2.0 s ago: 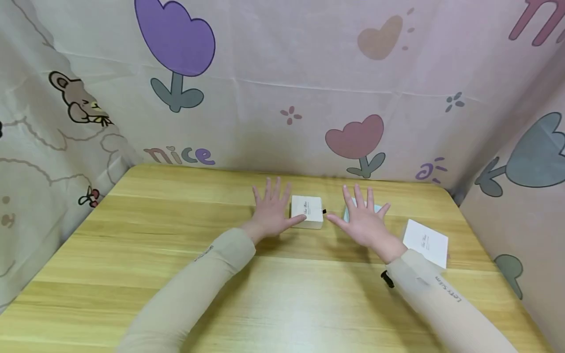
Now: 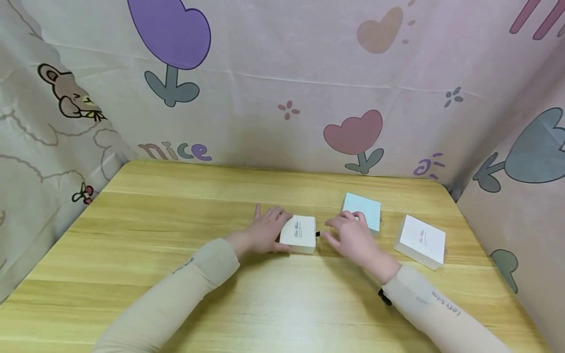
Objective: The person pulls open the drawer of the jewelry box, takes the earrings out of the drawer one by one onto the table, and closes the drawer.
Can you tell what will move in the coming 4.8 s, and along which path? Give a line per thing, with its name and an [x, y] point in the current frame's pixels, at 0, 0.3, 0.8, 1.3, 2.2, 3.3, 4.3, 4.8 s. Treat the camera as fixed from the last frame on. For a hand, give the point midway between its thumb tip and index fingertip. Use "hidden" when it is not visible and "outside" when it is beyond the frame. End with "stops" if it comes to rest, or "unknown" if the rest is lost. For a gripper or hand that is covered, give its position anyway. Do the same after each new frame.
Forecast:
right hand: [319, 231] [316, 241] [313, 243] [320, 245] [333, 247] [334, 246] [313, 240] [314, 239]

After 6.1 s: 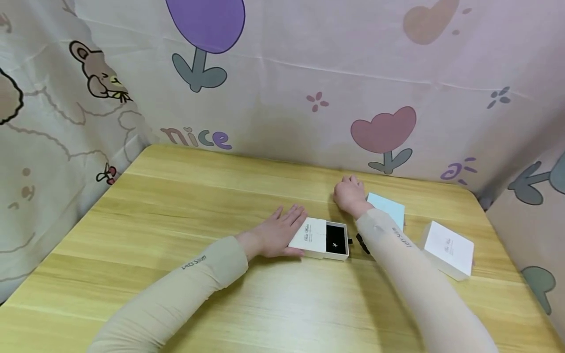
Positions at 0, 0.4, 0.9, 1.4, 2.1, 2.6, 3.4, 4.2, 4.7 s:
small gold earring: [335, 245] [335, 245] [335, 245] [336, 244] [334, 245] [337, 243] [345, 202] stops
right hand: [333, 198] [336, 195] [340, 217] [335, 249] [334, 248] [338, 246] [346, 203] [342, 203] [345, 199]

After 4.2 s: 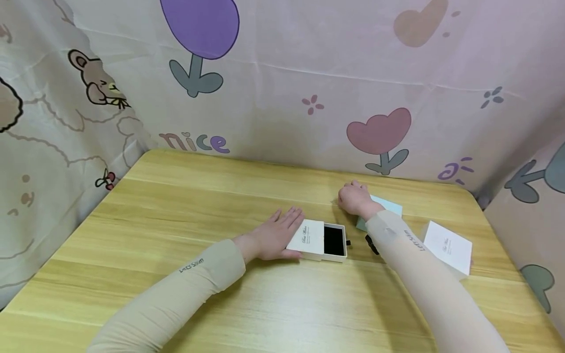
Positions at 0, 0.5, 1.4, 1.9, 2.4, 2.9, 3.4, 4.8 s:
small white jewelry box with black pull tab: hidden hidden [316, 240] [315, 240] [310, 239] [308, 239] [306, 239] [280, 191]
right hand: [340, 205] [342, 200] [333, 240] [331, 242] [318, 239] [323, 241] [318, 244] [348, 248]

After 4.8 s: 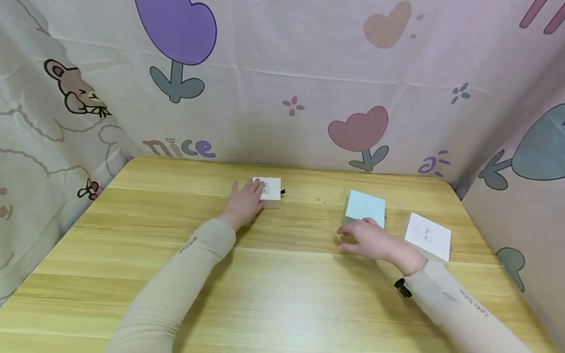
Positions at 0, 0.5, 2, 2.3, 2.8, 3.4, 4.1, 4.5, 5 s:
light blue jewelry box: [365, 210] [363, 211] [346, 229] [338, 231] [322, 234] [311, 235] stops
left hand: [259, 194] [268, 198] [293, 219] [301, 222] [300, 225] [300, 234] unknown
right hand: [334, 243] [353, 219] [355, 229] [347, 232] [330, 235] [320, 236] [331, 224] [330, 239] [331, 240]

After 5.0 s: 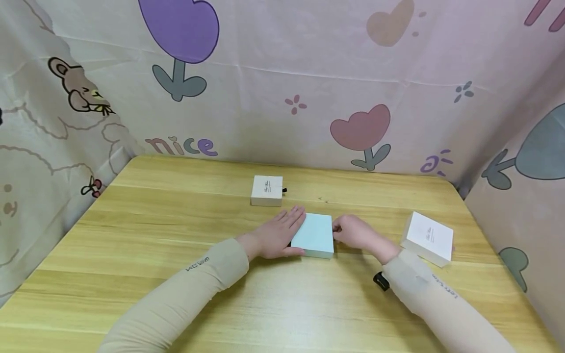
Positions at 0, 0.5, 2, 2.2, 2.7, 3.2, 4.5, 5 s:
pearl earring: hidden hidden hidden [336, 230] [336, 230] [336, 230] [344, 210] [340, 199]
right hand: [333, 239] [331, 240] [349, 235] [352, 235] [357, 237] [353, 224] [340, 213] [340, 202]

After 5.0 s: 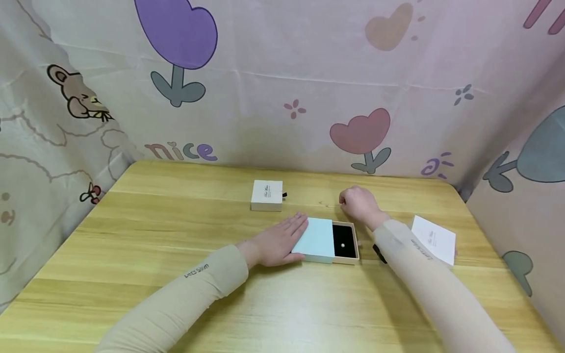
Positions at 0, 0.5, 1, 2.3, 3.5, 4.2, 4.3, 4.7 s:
pearl earring: [343, 245] [343, 245] [343, 245] [342, 243] [350, 204] [345, 207] stops
right hand: [340, 206] [337, 209] [339, 208] [346, 247] [349, 207] [345, 210] [345, 210] [350, 208]

